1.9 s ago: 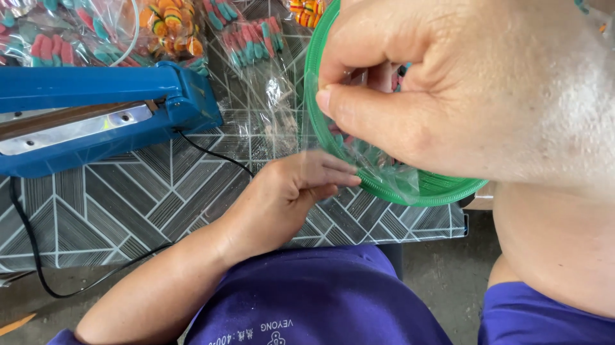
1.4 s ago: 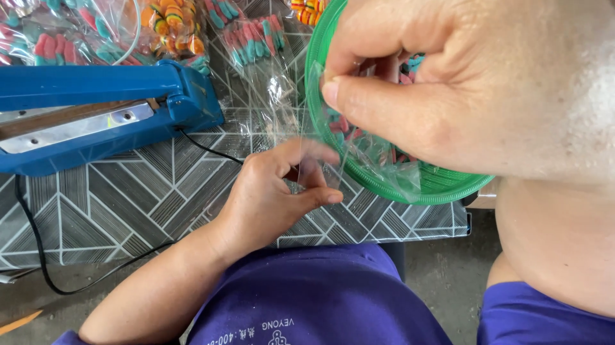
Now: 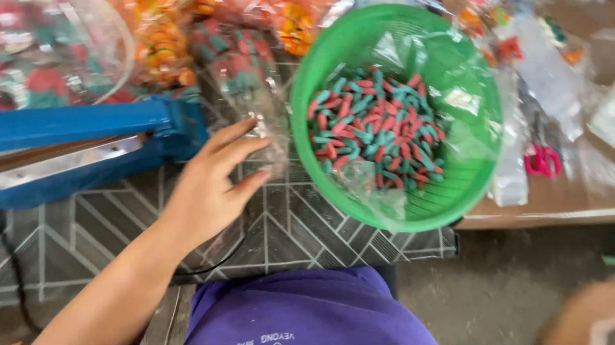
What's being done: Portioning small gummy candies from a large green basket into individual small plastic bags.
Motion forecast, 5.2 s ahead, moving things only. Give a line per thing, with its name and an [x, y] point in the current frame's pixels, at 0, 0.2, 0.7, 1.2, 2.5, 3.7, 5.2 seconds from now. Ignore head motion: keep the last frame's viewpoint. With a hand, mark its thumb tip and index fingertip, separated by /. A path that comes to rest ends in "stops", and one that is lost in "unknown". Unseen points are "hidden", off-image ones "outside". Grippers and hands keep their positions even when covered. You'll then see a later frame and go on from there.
small clear plastic bag: hidden hidden hidden hidden [446, 181] [343, 263] [296, 179]
left hand: [268, 173]/[268, 140] [235, 179]/[251, 176] [271, 197]/[275, 167] [241, 202]/[248, 214] [334, 253]/[357, 199] [320, 254]/[329, 264] [288, 160]/[301, 159]
right hand: [583, 292]/[602, 289] [439, 276]/[440, 290] [378, 286]/[396, 268] [557, 221]/[541, 200] [424, 244]/[423, 250] [348, 277]/[351, 258] [427, 153]/[429, 141]

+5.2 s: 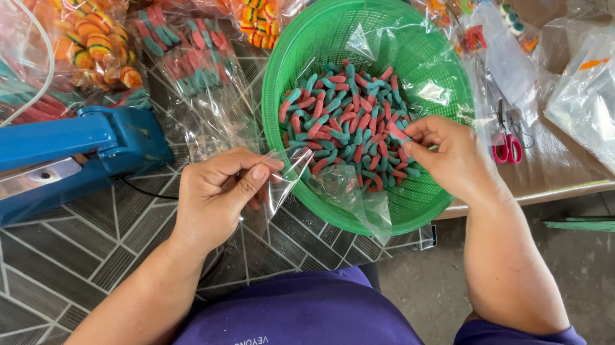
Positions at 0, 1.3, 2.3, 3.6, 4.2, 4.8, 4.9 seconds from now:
small clear plastic bag: [274, 190] [273, 184] [269, 180] stops
bunch of pink and blue gummy worms: [400, 132] [412, 91] [393, 116] [371, 81] [371, 102] stops
left hand: [264, 169]/[278, 166] [264, 167]/[275, 162] [257, 165]/[267, 157] stops
right hand: [406, 147]/[406, 134] [417, 102]/[419, 86] [382, 126]/[394, 115] [373, 92]/[371, 78] [380, 109]/[377, 94] [379, 114]/[379, 90] [380, 114]/[379, 93]

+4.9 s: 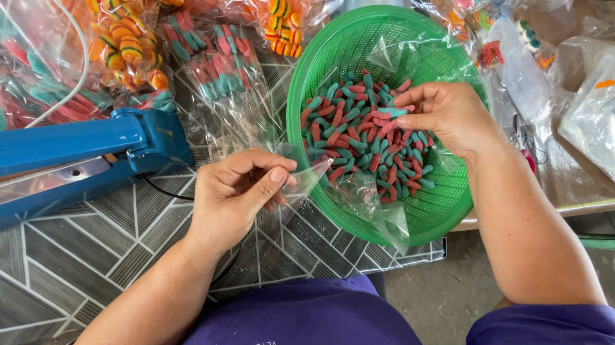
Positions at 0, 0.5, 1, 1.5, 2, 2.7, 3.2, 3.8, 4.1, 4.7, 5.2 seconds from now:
small clear plastic bag: [293, 186] [292, 202] [306, 199] [310, 199] [307, 198] [304, 190] [307, 191] [305, 186] [304, 184] [294, 189] [296, 201]
bunch of pink and blue gummy worms: [389, 115] [399, 109] [373, 148] [332, 167] [330, 171] [315, 174] [315, 180] [307, 181] [307, 180] [297, 188] [298, 197]
left hand: [281, 171]/[291, 167] [292, 185]/[296, 176] [293, 189]/[308, 184] [295, 194]/[312, 182] [297, 193]/[308, 170] [300, 200]/[304, 182] [305, 205]/[311, 175] [306, 209]/[296, 171] [305, 206]/[292, 150] [297, 198]/[268, 122] [313, 215]/[272, 135]
right hand: [398, 125]/[397, 104] [416, 114]/[411, 96] [394, 154]/[391, 133] [342, 174]/[331, 158] [343, 177]/[333, 163] [325, 170]/[318, 156] [325, 181]/[315, 169] [334, 158]/[317, 158] [324, 151]/[302, 144] [292, 181]/[294, 172] [292, 206]/[286, 206]

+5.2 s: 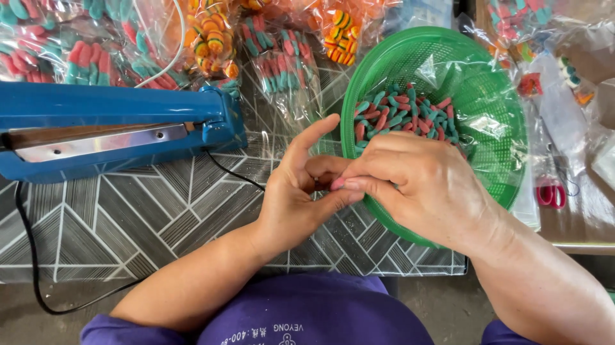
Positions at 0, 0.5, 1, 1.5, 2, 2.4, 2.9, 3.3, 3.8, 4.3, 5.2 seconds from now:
small clear plastic bag: [343, 184] [380, 203] [364, 215] [362, 204] [365, 203] [298, 119] [287, 92] stops
bunch of pink and blue gummy worms: [340, 184] [352, 191] hidden hidden hidden hidden [284, 71] stops
small clear plastic bag: hidden hidden hidden hidden hidden hidden hidden hidden [528, 161] outside [396, 252]
left hand: [360, 195]/[334, 120] [351, 223]/[360, 196] [369, 239]/[376, 210] [358, 231]/[338, 233] [351, 245]/[360, 209] [310, 84]/[323, 88] [316, 157]/[336, 123] [295, 150]/[306, 142] [310, 183]/[311, 141] [377, 232]/[383, 246] [375, 270]/[387, 242]
right hand: [349, 180]/[341, 181] [461, 221]/[455, 221] [427, 239]/[428, 258] [400, 206]/[406, 218] [398, 200]/[411, 210] [578, 174]/[580, 157] outside [565, 237]/[553, 205] [518, 192]/[508, 193] outside [407, 251]/[411, 254]

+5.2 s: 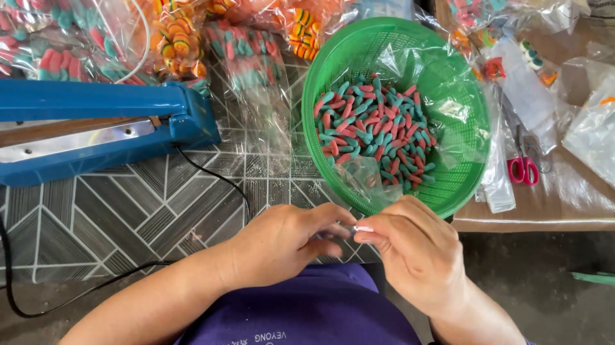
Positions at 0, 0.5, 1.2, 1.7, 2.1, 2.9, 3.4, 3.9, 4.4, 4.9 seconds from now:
small clear plastic bag: [354, 230] [356, 249] [299, 161] [302, 161] [301, 159] [301, 155] [300, 153] [298, 154] [334, 141] [362, 158]
bunch of pink and blue gummy worms: hidden hidden hidden [400, 114] [391, 118] [372, 126] [364, 115] [363, 126] [383, 127] [417, 134]
left hand: [339, 252]/[348, 223] [354, 242]/[359, 242] [292, 140]/[307, 132] [296, 151]/[307, 138] [292, 151]/[305, 138] [292, 150]/[303, 136] [291, 147]/[302, 134] [289, 146]/[301, 135] [330, 133]/[343, 132] [364, 157]/[365, 150]
right hand: [359, 226]/[363, 228] [371, 242]/[371, 231] [382, 157]/[380, 133] [405, 122]/[399, 115] [405, 156]/[380, 137] [384, 133]/[377, 123] [376, 115]/[364, 103] [371, 129]/[369, 119] [402, 134]/[405, 116] [440, 135]/[446, 117]

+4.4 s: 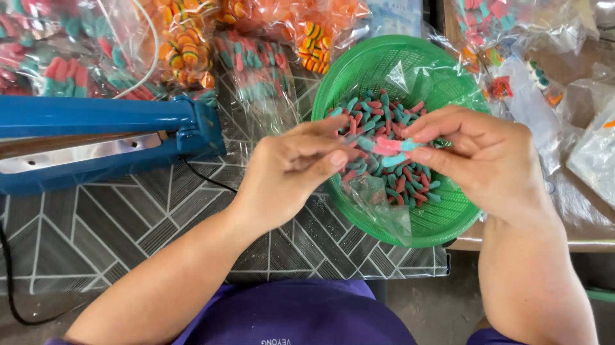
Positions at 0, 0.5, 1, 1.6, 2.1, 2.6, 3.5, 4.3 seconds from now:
small clear plastic bag: [346, 165] [373, 182] [387, 181] [378, 195] [363, 228] [364, 231] [364, 203] [363, 209]
bunch of pink and blue gummy worms: [394, 150] [428, 158] [412, 170] [443, 162] [430, 199] [428, 208] [396, 165] [407, 178]
left hand: [343, 157]/[355, 155] [375, 181]/[376, 174] [389, 180]/[394, 170] [376, 177]/[384, 175] [378, 206]/[397, 200] [378, 217]/[399, 203] [367, 199]/[376, 174] [365, 198]/[378, 175]
right hand: [413, 157]/[417, 140] [452, 161]/[459, 143] [438, 160]/[413, 157] [461, 174]/[465, 153] [463, 213]/[449, 187] [462, 200]/[438, 197] [404, 161]/[414, 154] [407, 177]/[415, 164]

